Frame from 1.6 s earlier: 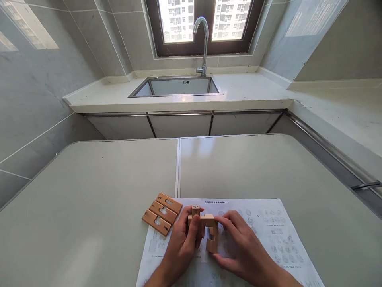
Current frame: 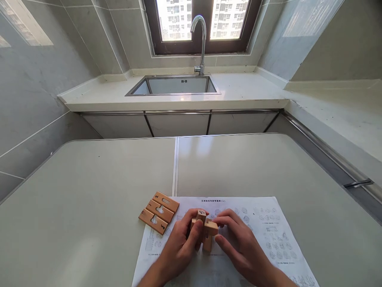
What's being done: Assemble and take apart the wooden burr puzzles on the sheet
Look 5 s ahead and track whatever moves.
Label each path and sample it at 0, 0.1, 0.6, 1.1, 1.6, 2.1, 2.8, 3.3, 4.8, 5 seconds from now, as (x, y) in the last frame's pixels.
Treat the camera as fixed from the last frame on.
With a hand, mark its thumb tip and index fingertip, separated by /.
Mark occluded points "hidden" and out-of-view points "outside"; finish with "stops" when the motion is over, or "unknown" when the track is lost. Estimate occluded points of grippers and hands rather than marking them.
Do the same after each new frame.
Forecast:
light wooden notched bar with marked end: (201, 222) (204, 223) (211, 219) (210, 223) (209, 218) (204, 214) (198, 223) (202, 239) (202, 244) (183, 249)
light wooden bar with square notch: (207, 242) (207, 242) (207, 242) (207, 242) (207, 242) (207, 242) (207, 242) (213, 247) (210, 245) (190, 247)
light wooden bar with side notch: (208, 226) (209, 228) (212, 222) (213, 229) (207, 241) (221, 231) (217, 239) (220, 241) (217, 242) (197, 241)
left hand: (202, 220)/(210, 221) (205, 224)/(212, 220) (210, 232)/(215, 216) (216, 240)/(211, 224) (215, 233)/(210, 223) (209, 225)/(203, 212) (200, 231)/(201, 207) (200, 253)/(211, 220) (213, 260)/(213, 227) (192, 262)/(191, 229)
right hand: (217, 235)/(212, 228) (217, 232)/(213, 231) (225, 224)/(220, 228) (226, 234)/(223, 235) (219, 255)/(227, 252) (229, 222)/(227, 227) (221, 227)/(221, 232) (220, 228)/(217, 230) (219, 231)/(213, 225) (220, 230)/(214, 223)

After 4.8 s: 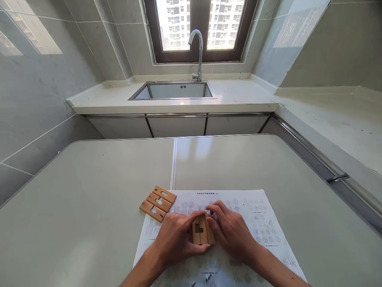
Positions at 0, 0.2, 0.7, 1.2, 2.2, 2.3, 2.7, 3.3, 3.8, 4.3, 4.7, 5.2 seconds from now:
light wooden notched bar with marked end: (196, 230) (179, 234) (137, 242) stops
light wooden bar with square notch: (203, 230) (185, 231) (144, 235) stops
light wooden bar with side notch: (210, 229) (192, 229) (150, 228) stops
left hand: (205, 244)/(206, 215) (187, 245)/(187, 216) (151, 239)/(141, 224) (146, 231)/(135, 215) (145, 192)/(138, 201) (145, 192)/(138, 201) (146, 192)/(140, 201) stops

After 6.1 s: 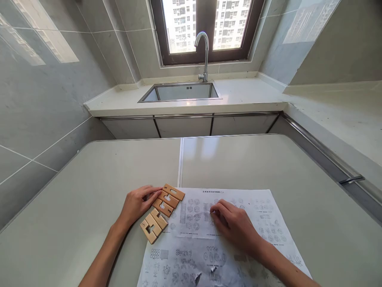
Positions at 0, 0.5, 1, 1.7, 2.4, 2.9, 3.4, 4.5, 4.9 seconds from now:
brown wooden slat with closed oval slot: (174, 192) (180, 193) (185, 196) (202, 202) (211, 203) (210, 203) (211, 203) (220, 196) (219, 193)
brown wooden slat with notched slot: (168, 200) (175, 201) (181, 204) (198, 211) (210, 214) (209, 213) (209, 213) (209, 217) (208, 202)
brown wooden slat with notched slot: (163, 207) (171, 212) (178, 218) (202, 223) (215, 223) (214, 214) stops
left hand: (161, 192)/(163, 190) (169, 192)/(175, 188) (177, 212)/(183, 189) (199, 227)/(209, 202) (203, 212)/(203, 212) (202, 211)/(202, 212) (203, 215)/(204, 214) (208, 219)/(202, 227) (201, 205)/(206, 211)
right hand: (216, 213)/(213, 216) (216, 213)/(212, 215) (217, 213)/(212, 215) (219, 209)/(214, 210) (220, 206)/(216, 201) (217, 208)/(214, 201) (217, 208)/(214, 201) (223, 199)/(227, 207) (224, 198)/(215, 196)

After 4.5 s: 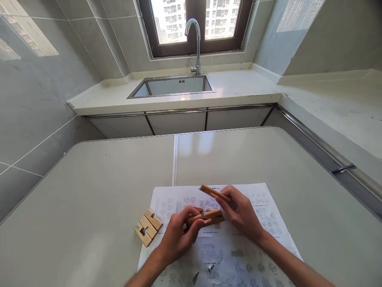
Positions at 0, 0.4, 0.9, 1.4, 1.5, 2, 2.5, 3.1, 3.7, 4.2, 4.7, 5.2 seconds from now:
brown wooden slat with closed oval slot: (215, 194) (214, 191) (214, 191) (215, 193) (214, 193) (212, 195) (208, 198) (200, 207) (200, 207) (199, 207) (199, 207) (196, 201)
brown wooden slat with notched slot: (204, 216) (203, 201) (202, 202) (202, 201) (202, 201) (202, 203) (200, 205) (205, 205) (205, 205) (204, 205) (203, 204) (198, 198)
brown wooden slat with notched slot: (210, 220) (210, 220) (210, 220) (210, 220) (210, 220) (210, 220) (210, 220) (210, 220) (210, 220) (210, 220) (210, 220) (198, 217)
left hand: (203, 219)/(198, 227) (196, 206)/(201, 210) (197, 205)/(203, 207) (198, 206)/(203, 208) (198, 206)/(203, 208) (198, 206)/(203, 209) (198, 208)/(200, 215) (201, 210)/(202, 220) (201, 211)/(203, 221) (201, 212)/(201, 222) (199, 209)/(201, 220) (196, 205)/(197, 213)
right hand: (218, 197)/(222, 204) (219, 196)/(211, 194) (220, 203)/(211, 188) (220, 205)/(213, 187) (220, 206)/(213, 188) (218, 208)/(211, 191) (216, 212)/(209, 194) (210, 221)/(201, 207) (210, 222)/(200, 210) (210, 222)/(199, 211) (212, 220)/(205, 209) (208, 217)/(209, 215)

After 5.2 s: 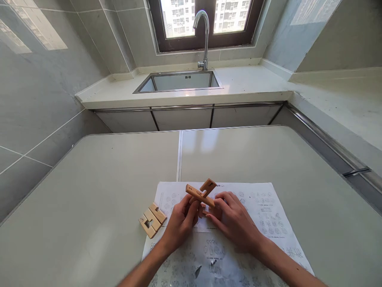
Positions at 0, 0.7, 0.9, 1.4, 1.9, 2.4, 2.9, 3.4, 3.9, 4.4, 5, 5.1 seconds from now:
brown wooden slat with closed oval slot: (200, 196) (209, 207) (211, 216) (215, 223) (215, 225) (216, 227) (218, 226) (219, 223) (219, 221) (221, 216) (256, 174) (256, 174)
brown wooden slat with notched slot: (202, 194) (213, 204) (218, 217) (223, 229) (223, 232) (224, 234) (225, 234) (224, 232) (223, 230) (222, 224) (255, 172) (255, 172)
brown wooden slat with notched slot: (203, 211) (223, 187) (226, 188) (222, 217) (225, 223) (226, 227) (224, 229) (222, 224) (215, 230) (215, 225) (256, 175) (256, 175)
left hand: (200, 200)/(200, 208) (206, 209)/(207, 212) (207, 212)/(208, 219) (210, 219)/(211, 227) (212, 221)/(213, 229) (213, 224)/(214, 231) (213, 224)/(214, 230) (211, 220)/(212, 227) (210, 217)/(207, 223) (204, 208)/(207, 208) (203, 207)/(205, 195) (203, 207)/(205, 195)
right hand: (211, 212)/(212, 210) (229, 190)/(225, 193) (231, 187)/(224, 188) (227, 202)/(221, 208) (225, 205)/(223, 211) (226, 209)/(224, 213) (225, 210)/(224, 214) (221, 207)/(218, 212) (216, 212)/(213, 218) (221, 208)/(219, 213) (258, 176)/(258, 176) (259, 176)/(258, 176)

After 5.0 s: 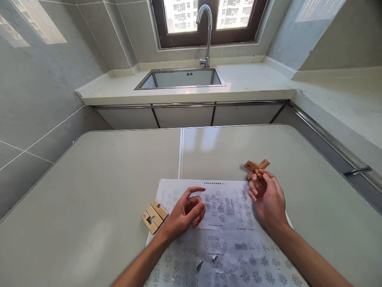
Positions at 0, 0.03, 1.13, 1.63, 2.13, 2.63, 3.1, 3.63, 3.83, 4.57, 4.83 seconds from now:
light wooden notched bar with marked end: (149, 222) (149, 222) (149, 222) (148, 224) (147, 226) (169, 223) (201, 210) (199, 206) (198, 205) hidden hidden
light wooden bar with square notch: (155, 216) (155, 216) (155, 216) (156, 222) (154, 217) (173, 214) (206, 206) (205, 204) (205, 204) (201, 202) (197, 195)
light wooden bar with side notch: (160, 210) (160, 210) (160, 210) (162, 214) (160, 209) (180, 208) (212, 203) (212, 203) (211, 202) (213, 196) (215, 195)
left hand: (205, 203)/(206, 192) (205, 203)/(206, 192) (214, 214)/(215, 211) (172, 214)/(167, 204) (165, 220)/(150, 201) (182, 220)/(174, 199) (210, 214)/(212, 194) (208, 217)/(205, 193) (209, 216)/(204, 193) (209, 216)/(198, 183) (205, 207)/(194, 183)
right hand: (260, 173)/(259, 174) (261, 173)/(260, 174) (223, 196)/(217, 199) (223, 198)/(217, 200) (223, 201)/(217, 203) (223, 200)/(217, 203) (223, 199)/(217, 200) (213, 215)/(214, 206) (211, 216)/(215, 206) (216, 207)/(214, 198) (219, 202)/(216, 192)

